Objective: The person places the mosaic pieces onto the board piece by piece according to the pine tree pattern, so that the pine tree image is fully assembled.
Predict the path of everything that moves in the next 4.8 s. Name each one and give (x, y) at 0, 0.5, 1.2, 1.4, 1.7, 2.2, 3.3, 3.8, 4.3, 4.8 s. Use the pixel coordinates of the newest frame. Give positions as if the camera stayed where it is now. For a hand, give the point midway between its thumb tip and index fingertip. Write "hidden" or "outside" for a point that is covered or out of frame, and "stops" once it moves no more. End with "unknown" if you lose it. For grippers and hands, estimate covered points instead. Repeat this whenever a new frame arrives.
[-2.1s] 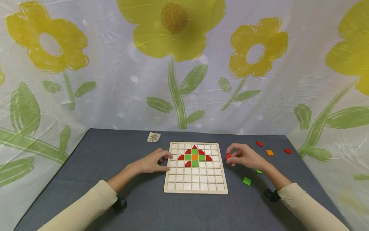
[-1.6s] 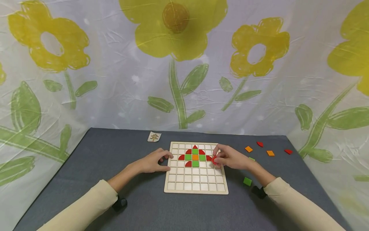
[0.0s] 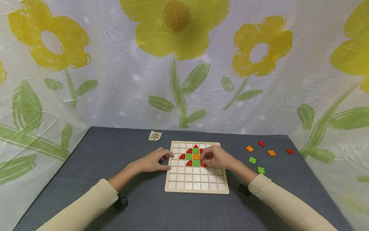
right hand: (197, 161) (200, 161) (203, 161) (210, 162) (223, 163) (242, 163) (246, 149) (242, 147) (244, 149) (246, 149)

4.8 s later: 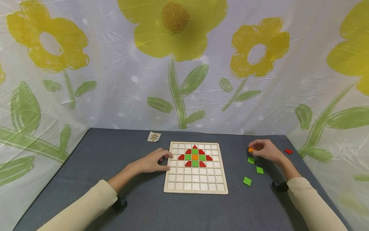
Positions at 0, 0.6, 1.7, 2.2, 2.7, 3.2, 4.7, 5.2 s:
orange square mosaic piece: (251, 150) (249, 151) (231, 160) (219, 166) (205, 169) (197, 170) stops
right hand: (244, 150) (241, 151) (226, 158) (213, 165) (200, 168) (193, 168) (196, 168) (219, 165)

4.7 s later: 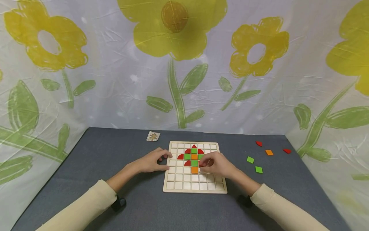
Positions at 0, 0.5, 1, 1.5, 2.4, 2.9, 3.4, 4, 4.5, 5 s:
green square mosaic piece: (250, 160) (250, 160) (250, 160) (250, 160) (250, 159) (251, 160) (251, 157) (244, 159) (233, 163) (223, 165)
right hand: (195, 167) (218, 165) (242, 159) (247, 158) (243, 160) (243, 161) (244, 158) (237, 158) (227, 161) (218, 163)

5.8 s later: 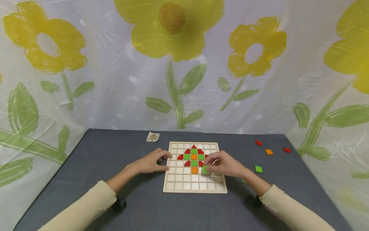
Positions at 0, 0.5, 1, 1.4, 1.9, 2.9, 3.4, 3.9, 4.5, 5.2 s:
green square mosaic piece: (205, 170) (195, 167) (190, 167) (188, 168) stops
right hand: (200, 167) (191, 165) (186, 165) (183, 166) (182, 166) (190, 165) (212, 164) (233, 166) (241, 172) (239, 179)

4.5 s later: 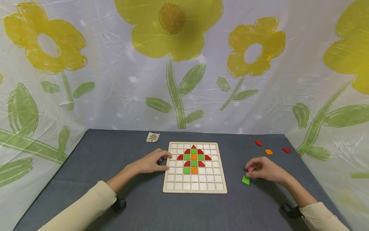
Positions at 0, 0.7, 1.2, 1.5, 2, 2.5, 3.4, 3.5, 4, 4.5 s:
green square mosaic piece: (246, 180) (245, 179) (244, 178) (238, 175) (222, 172) (209, 171) (202, 170) stops
right hand: (241, 172) (238, 179) (238, 178) (233, 174) (217, 171) (205, 168) (198, 168) (198, 168) (197, 168) (202, 167)

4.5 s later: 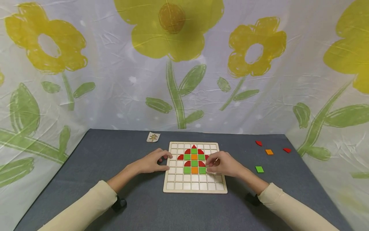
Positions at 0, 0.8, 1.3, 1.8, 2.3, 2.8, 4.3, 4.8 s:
right hand: (202, 167) (233, 162) (247, 157) (255, 149) (255, 143) (255, 141) (255, 142) (252, 143)

